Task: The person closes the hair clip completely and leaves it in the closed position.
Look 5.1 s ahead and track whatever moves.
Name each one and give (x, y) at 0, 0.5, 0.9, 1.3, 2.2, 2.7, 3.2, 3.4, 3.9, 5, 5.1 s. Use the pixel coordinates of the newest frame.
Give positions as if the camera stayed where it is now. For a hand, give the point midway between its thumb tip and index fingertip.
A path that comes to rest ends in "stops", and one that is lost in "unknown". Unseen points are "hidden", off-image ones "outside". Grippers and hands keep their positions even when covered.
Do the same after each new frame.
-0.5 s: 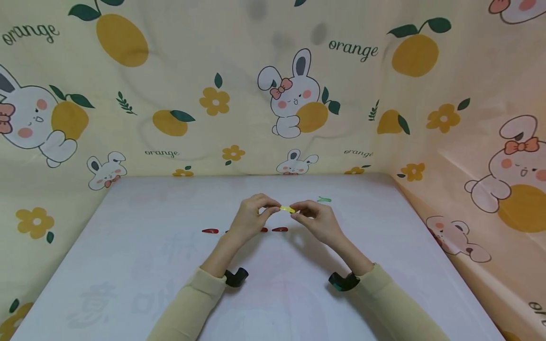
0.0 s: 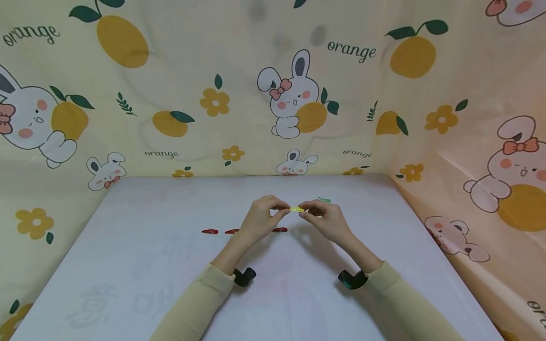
yellow hair clip: (297, 209) (304, 212) (304, 216) (305, 221) (304, 225) stops
left hand: (294, 210) (302, 213) (303, 217) (303, 221) (301, 227) (300, 228) (300, 228) (300, 228) (301, 224) (310, 204) (312, 203)
right hand: (305, 211) (312, 214) (313, 218) (313, 222) (312, 226) (312, 227) (311, 227) (311, 227) (311, 223) (330, 194) (332, 194)

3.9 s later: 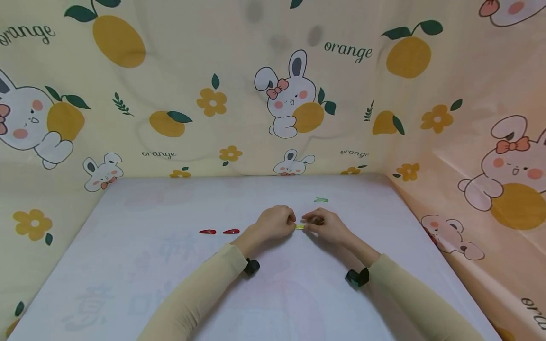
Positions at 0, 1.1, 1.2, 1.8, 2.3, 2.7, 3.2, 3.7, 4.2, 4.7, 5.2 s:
light green hair clip: (321, 200) (321, 200) (321, 200) (321, 200) (321, 199) (319, 199) (316, 200) (312, 198) (311, 195) (305, 194) (292, 197)
left hand: (299, 224) (308, 204) (310, 203) (314, 201) (316, 200) (318, 200) (316, 200) (312, 199) (311, 197) (305, 195) (292, 198)
right hand: (309, 223) (328, 194) (329, 194) (332, 197) (332, 200) (331, 200) (326, 201) (323, 198) (322, 195) (316, 194) (303, 198)

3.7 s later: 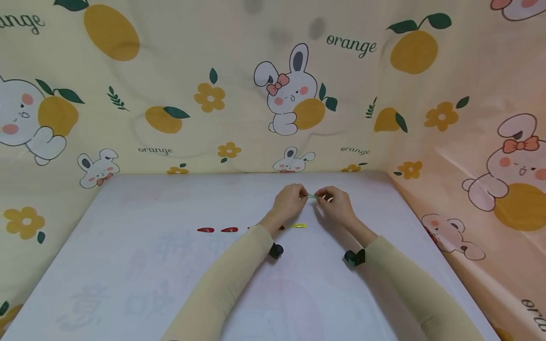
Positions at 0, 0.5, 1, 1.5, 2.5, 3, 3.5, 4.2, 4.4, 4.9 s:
light green hair clip: (311, 196) (310, 193) (305, 192) (291, 196) (278, 209) (277, 211) (280, 209) (293, 208) (299, 208) (313, 210)
left hand: (311, 197) (311, 195) (304, 193) (291, 196) (277, 207) (276, 208) (278, 209) (291, 207) (298, 207) (312, 207)
right hand: (323, 196) (322, 193) (315, 192) (302, 196) (289, 209) (288, 212) (290, 209) (302, 210) (309, 210) (323, 211)

